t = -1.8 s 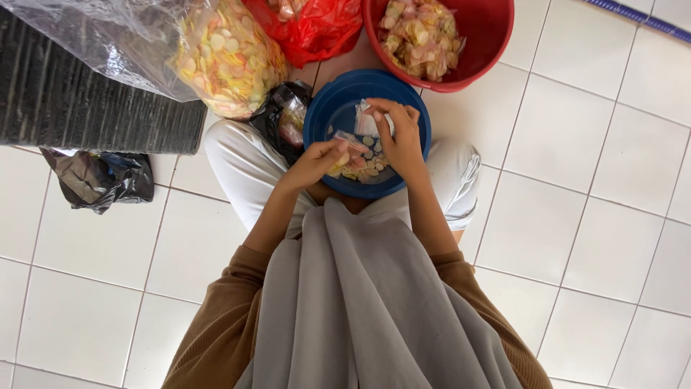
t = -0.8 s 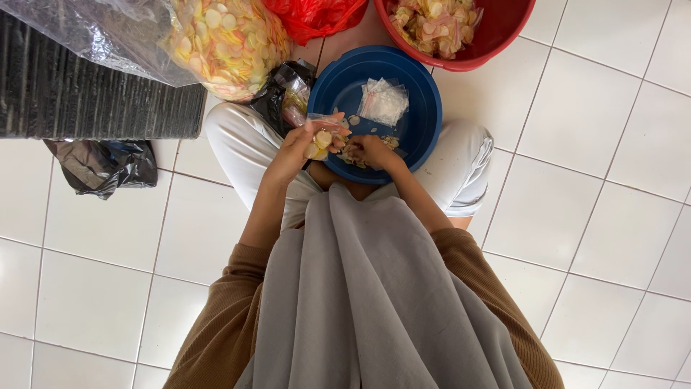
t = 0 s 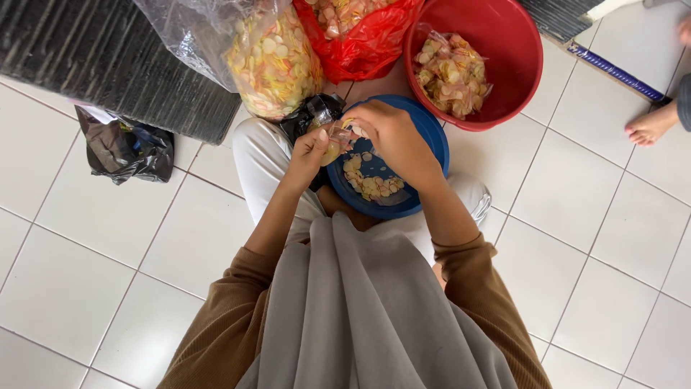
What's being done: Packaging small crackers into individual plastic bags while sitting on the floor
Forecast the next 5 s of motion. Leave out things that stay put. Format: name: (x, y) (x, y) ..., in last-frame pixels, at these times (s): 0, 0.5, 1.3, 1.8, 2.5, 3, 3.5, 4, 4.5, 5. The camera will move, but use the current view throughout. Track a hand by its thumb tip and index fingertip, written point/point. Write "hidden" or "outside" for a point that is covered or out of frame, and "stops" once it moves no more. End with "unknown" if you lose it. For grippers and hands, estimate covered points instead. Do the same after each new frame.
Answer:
small clear plastic bag of crackers: (334, 143) (333, 147) (330, 146) (338, 156) (346, 158) (349, 154) (341, 151) (343, 159) (369, 163) (374, 162)
pinch of small round crackers: (352, 126) (334, 127) hidden hidden hidden hidden hidden hidden hidden hidden
pinch of small round crackers: hidden hidden hidden hidden hidden hidden (356, 176) (382, 141) stops
left hand: (326, 128)/(346, 127) (324, 133)/(350, 134) (312, 129)/(342, 134) (325, 143)/(357, 141) (361, 142)/(377, 143) (365, 137)/(379, 146) (345, 134)/(362, 130) (337, 139)/(364, 134) (361, 150)/(382, 145) (368, 148)/(388, 160)
right hand: (353, 118)/(343, 120) (334, 127)/(332, 124) (340, 125)/(323, 129) (339, 147)/(342, 145) (375, 124)/(358, 112) (369, 153)/(369, 142) (349, 173)/(348, 166) (380, 141)/(383, 130) (381, 154)/(387, 142) (384, 150)/(389, 141)

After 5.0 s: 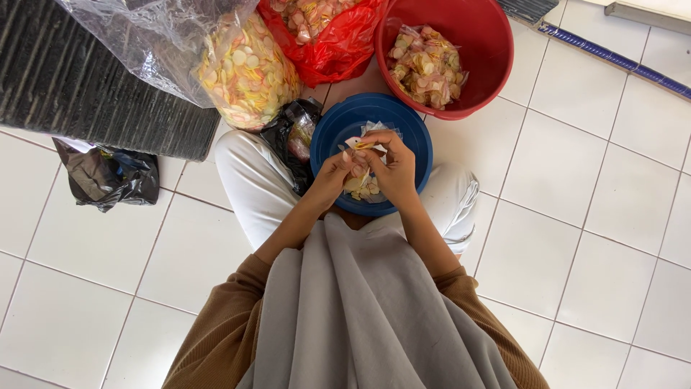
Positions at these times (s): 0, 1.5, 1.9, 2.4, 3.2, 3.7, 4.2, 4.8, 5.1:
small clear plastic bag of crackers: (355, 163) (366, 178) (365, 177) (361, 163) (367, 157) (366, 161) (361, 162) (359, 159) (355, 165)
pinch of small round crackers: (358, 145) (365, 165) (366, 160) hidden hidden hidden hidden hidden hidden
left hand: (348, 150)/(370, 160) (373, 173)/(386, 166) (367, 168)/(382, 154) (357, 151)/(376, 132) (362, 153)/(375, 127) (362, 147)/(379, 142) (352, 148)/(369, 133) (359, 153)/(371, 133) (356, 161)/(365, 155)
right hand: (363, 150)/(366, 141) (368, 165)/(369, 157) (363, 164)/(363, 153) (366, 162)/(362, 153) (375, 149)/(372, 148) (372, 149)/(369, 148) (368, 151)/(364, 142) (360, 156)/(361, 153) (361, 159)/(357, 155)

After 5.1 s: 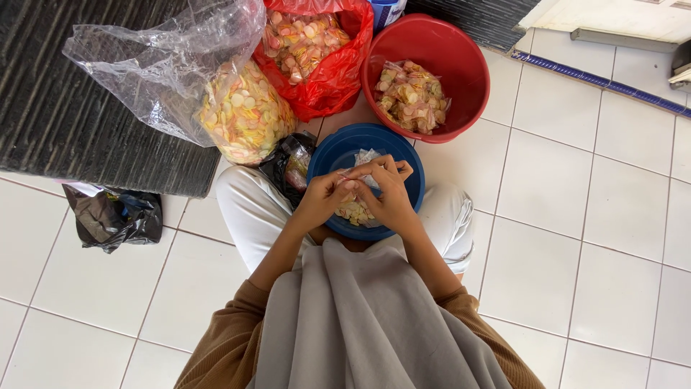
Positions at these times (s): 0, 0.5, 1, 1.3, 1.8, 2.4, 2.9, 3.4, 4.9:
left hand: (349, 183)/(357, 178) (340, 179)/(349, 188) (349, 183)/(365, 180) (353, 190)/(364, 188) (351, 185)/(364, 180) (349, 184)/(364, 181) (342, 183)/(363, 175) (340, 183)/(359, 172) (335, 172)/(361, 170)
right hand: (351, 180)/(347, 176) (348, 176)/(344, 170) (362, 180)/(351, 183) (358, 190)/(357, 188) (357, 182)/(360, 176) (361, 175)/(362, 171) (362, 178)/(362, 171) (360, 181)/(359, 175) (349, 188)/(346, 184)

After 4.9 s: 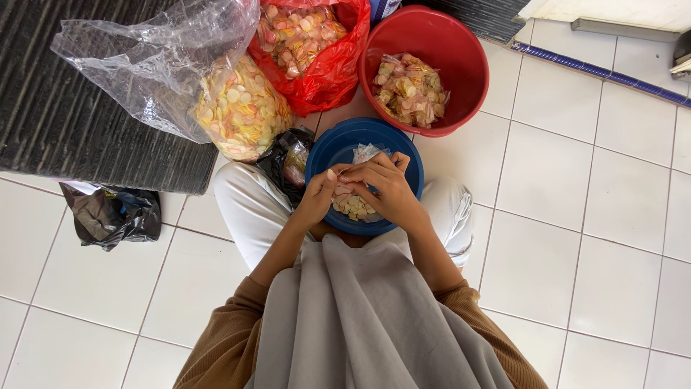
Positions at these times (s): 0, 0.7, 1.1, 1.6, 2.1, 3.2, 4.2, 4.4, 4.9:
small clear plastic bag of crackers: (344, 188) (345, 189) (344, 182) (346, 181) (346, 183) (345, 184) (344, 178) (343, 171) (349, 173)
left hand: (332, 168)/(358, 166) (349, 179)/(366, 173) (339, 175)/(356, 173) (340, 173)/(343, 173) (344, 173)/(344, 179) (342, 175)/(345, 180) (334, 165)/(333, 172) (327, 157)/(331, 166) (336, 155)/(335, 167)
right hand: (346, 184)/(342, 180) (350, 181)/(354, 173) (352, 176)/(356, 176) (354, 174)/(353, 173) (349, 174)/(351, 180) (349, 177)/(350, 182) (340, 193)/(343, 172) (349, 183)/(347, 164) (349, 184)/(348, 162)

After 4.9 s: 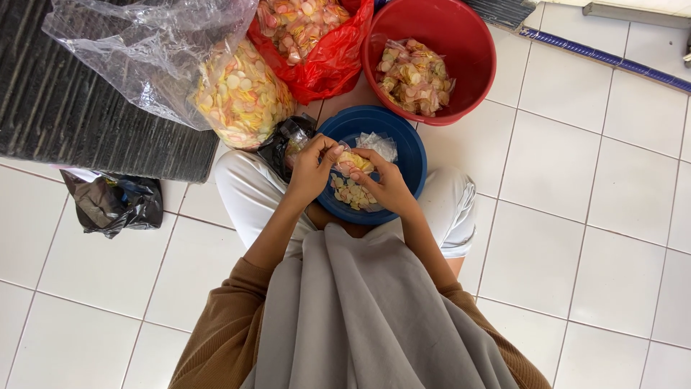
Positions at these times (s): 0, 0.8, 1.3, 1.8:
small clear plastic bag of crackers: (351, 161) (351, 168) (355, 159) (369, 157)
left hand: (338, 143)/(337, 155) (347, 157)/(336, 176) (343, 161)/(328, 177) (359, 144)/(358, 154)
right hand: (352, 172)/(350, 150) (358, 171)/(348, 160) (364, 164)/(358, 154) (376, 170)/(373, 161)

